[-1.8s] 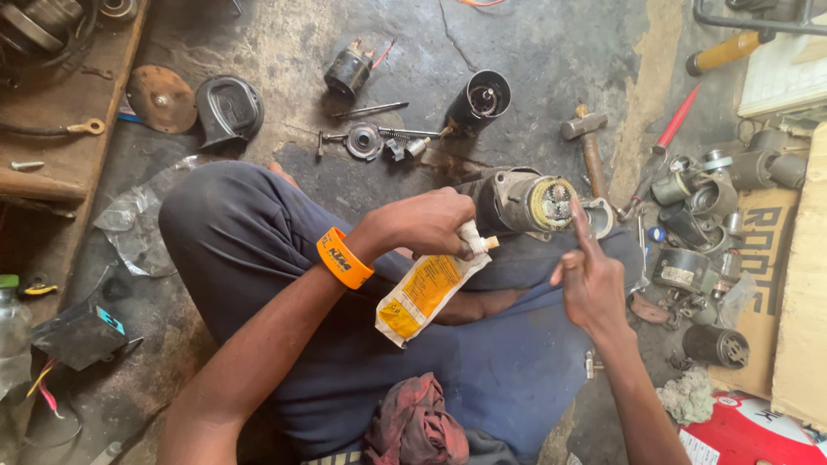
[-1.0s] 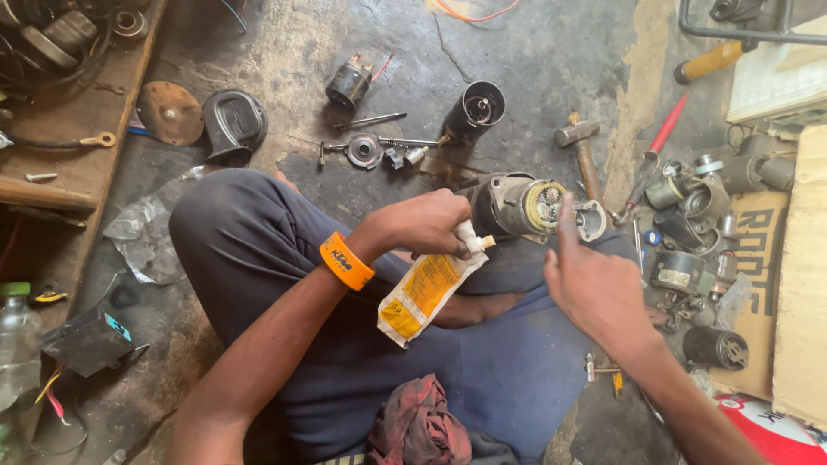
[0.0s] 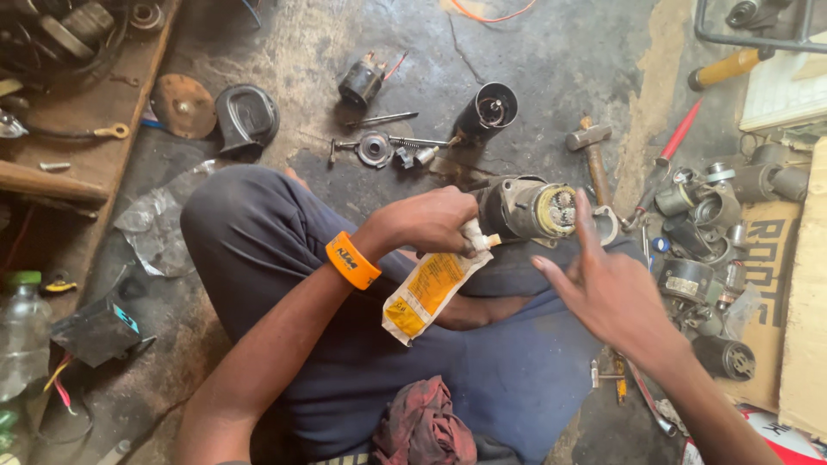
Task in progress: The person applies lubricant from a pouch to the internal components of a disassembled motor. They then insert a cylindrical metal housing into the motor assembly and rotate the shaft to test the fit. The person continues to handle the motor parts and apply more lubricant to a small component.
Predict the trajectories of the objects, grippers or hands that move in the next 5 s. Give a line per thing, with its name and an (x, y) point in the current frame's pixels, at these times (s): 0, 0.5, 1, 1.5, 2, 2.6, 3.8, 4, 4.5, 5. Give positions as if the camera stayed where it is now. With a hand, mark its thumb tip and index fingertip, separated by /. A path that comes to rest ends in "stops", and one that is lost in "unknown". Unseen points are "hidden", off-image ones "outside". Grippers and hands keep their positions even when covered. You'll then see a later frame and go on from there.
yellow and white grease pouch: (429, 289) (428, 292) (454, 287) (467, 295) (460, 296) (459, 286) (455, 283) stops
left hand: (473, 255)/(471, 235) (469, 257)/(459, 236) (496, 259)/(490, 247) (507, 258)/(508, 253) (508, 267)/(496, 261) (502, 256)/(498, 244) (495, 258)/(492, 244) stops
right hand: (542, 267)/(592, 189) (544, 294)/(575, 217) (530, 281)/(541, 239) (519, 259)/(550, 223) (519, 271)/(534, 229) (545, 242)/(580, 181) (538, 240)/(568, 184) (524, 246)/(553, 191) (538, 246)/(551, 203) (588, 237)/(569, 193)

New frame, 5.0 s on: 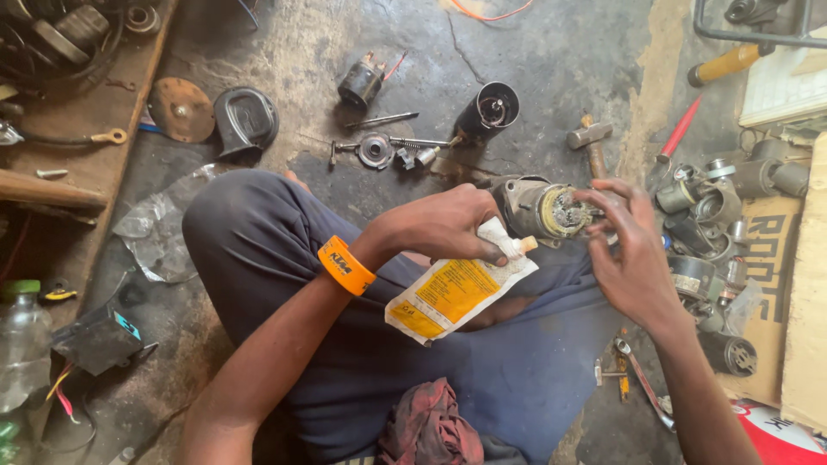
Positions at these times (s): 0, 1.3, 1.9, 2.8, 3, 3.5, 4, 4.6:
yellow and white grease pouch: (457, 287) (448, 284) (440, 280) (381, 149) (305, 98) (261, 140) stops
small black rubber plug: (406, 159) (406, 159) (406, 159) (406, 159) (406, 159) (406, 159) (508, 222) (644, 305)
left hand: (500, 262)/(498, 243) (495, 258)/(485, 244) (486, 252)/(481, 239) (369, 147)/(372, 139) (297, 77)/(303, 59) (282, 80)/(289, 73) (375, 94)/(378, 75) (470, 169)/(476, 152)
right hand: (598, 239)/(579, 195) (559, 301)/(572, 224) (589, 314)/(555, 254) (600, 289)/(617, 263) (520, 301)/(520, 270) (394, 223)/(396, 190) (395, 198)/(388, 162) (608, 329)/(605, 309)

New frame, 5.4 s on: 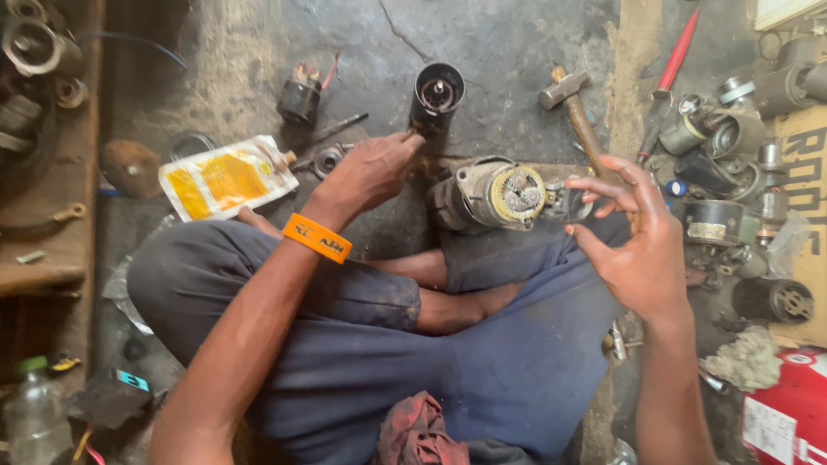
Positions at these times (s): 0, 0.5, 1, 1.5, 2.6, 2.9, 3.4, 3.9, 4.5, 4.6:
small black rubber plug: (578, 205) (561, 196) (560, 195) (550, 191) (546, 199) (543, 198) (553, 202) (549, 197) (558, 195) (558, 195)
left hand: (405, 158)/(412, 148) (411, 159)/(411, 149) (422, 166)/(426, 147) (514, 237)/(521, 146) (515, 234)/(518, 156) (513, 236)/(516, 156) (510, 243)/(514, 160) (510, 238)/(514, 156) (454, 365)/(449, 274) (444, 434)/(440, 333)
right hand: (570, 227)/(604, 158) (567, 215)/(586, 152) (557, 220)/(566, 159) (571, 221)/(618, 149) (568, 197)/(585, 154) (563, 198)/(569, 159) (549, 227)/(582, 150) (551, 227)/(602, 148) outside/(430, 441) (465, 422)/(443, 406)

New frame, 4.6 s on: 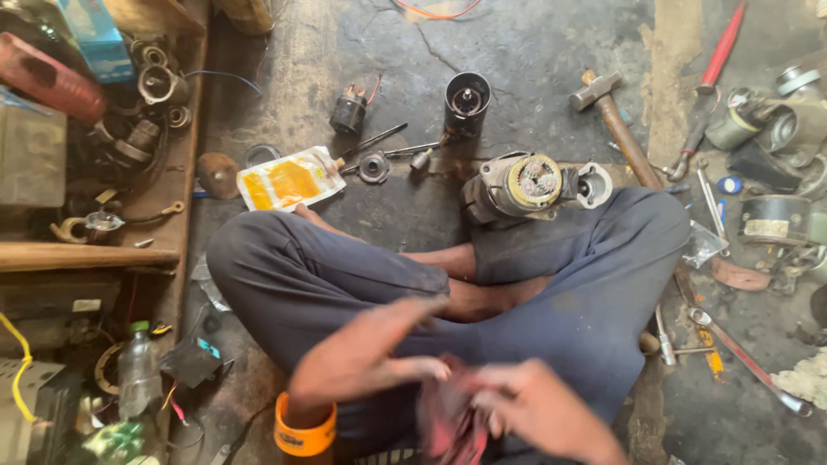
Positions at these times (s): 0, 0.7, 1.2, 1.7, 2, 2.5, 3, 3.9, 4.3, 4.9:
grey starter motor gear housing: (525, 185) (525, 185) (525, 185) (525, 185) (522, 186) (496, 188) stops
dark red rag: (452, 413) (474, 360) (453, 355) (388, 433) (363, 409) stops
round metal cover plate: (372, 167) (372, 167) (372, 167) (372, 167) (372, 167) (372, 167) (372, 167) (397, 239) (396, 237) (430, 258)
small black rubber plug: (569, 183) (569, 183) (569, 183) (569, 183) (567, 185) (555, 196) stops
left hand: (444, 379)/(448, 297) (480, 311)/(483, 306) (466, 350)/(460, 295) (436, 321)/(421, 242) (470, 219)/(470, 143) (376, 200)/(357, 145) (322, 186)/(293, 151) (318, 176)/(294, 149) (336, 178)/(312, 155) (429, 247)/(435, 232)
right hand: (479, 395)/(461, 380) (486, 370)/(483, 395) (473, 376)/(461, 362) (390, 441)/(400, 418) (362, 425)/(380, 388) (359, 291)/(370, 301) (369, 261)/(371, 268) (374, 239)/(381, 223) (381, 229)/(383, 212) (422, 271)/(434, 239)

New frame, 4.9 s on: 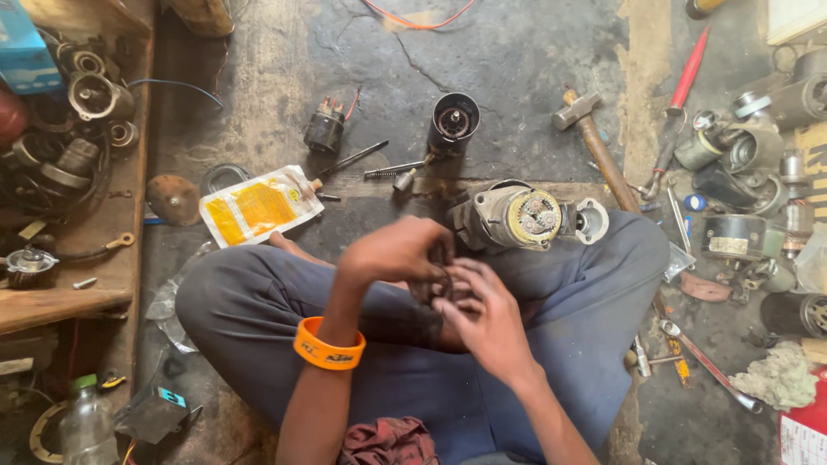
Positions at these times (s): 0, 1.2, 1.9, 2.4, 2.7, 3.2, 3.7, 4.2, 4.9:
round metal cover plate: (437, 282) (526, 219) (525, 217) (531, 217) (533, 216) (533, 215) (532, 217) (534, 214) (531, 221)
small black rubber plug: (567, 220) hidden (558, 221) (550, 230) (548, 234) (548, 233) (549, 235) (554, 229) hidden
left hand: (445, 277)/(448, 259) (478, 223)/(477, 200) (522, 260)/(529, 186) (531, 253)/(530, 187) (530, 252)/(527, 180) (527, 244)/(522, 166) (526, 251)/(525, 176) (525, 250)/(529, 178) (524, 252)/(523, 183)
right hand: (439, 304)/(450, 268) (510, 250)/(545, 190) (613, 231)/(634, 211) (581, 221)/(592, 208) (575, 221)/(587, 210) (574, 219)/(583, 209) (573, 221)/(582, 211) (558, 236)/(589, 191) (532, 246)/(553, 180)

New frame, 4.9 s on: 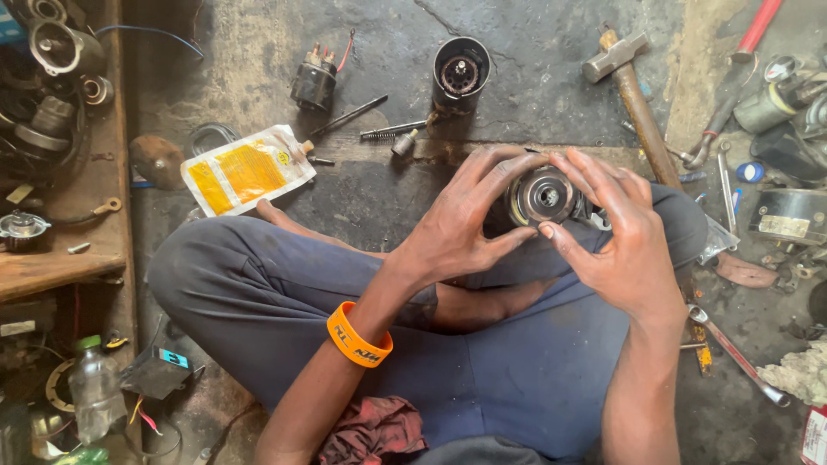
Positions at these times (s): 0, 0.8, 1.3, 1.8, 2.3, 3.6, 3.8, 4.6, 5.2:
left hand: (533, 237)/(536, 153) (532, 239)/(538, 148) (534, 239)/(538, 150) (535, 238)/(538, 150) (532, 245)/(543, 151) (543, 248)/(548, 153) (537, 242)/(552, 155) (541, 243)/(550, 146) (551, 241)/(548, 123)
right hand: (544, 229)/(577, 149) (561, 217)/(606, 153) (575, 213)/(610, 156) (578, 211)/(610, 156) (617, 217)/(623, 155) (648, 168)/(600, 149) (643, 167)/(594, 149) (628, 168)/(582, 151) (620, 166)/(580, 151)

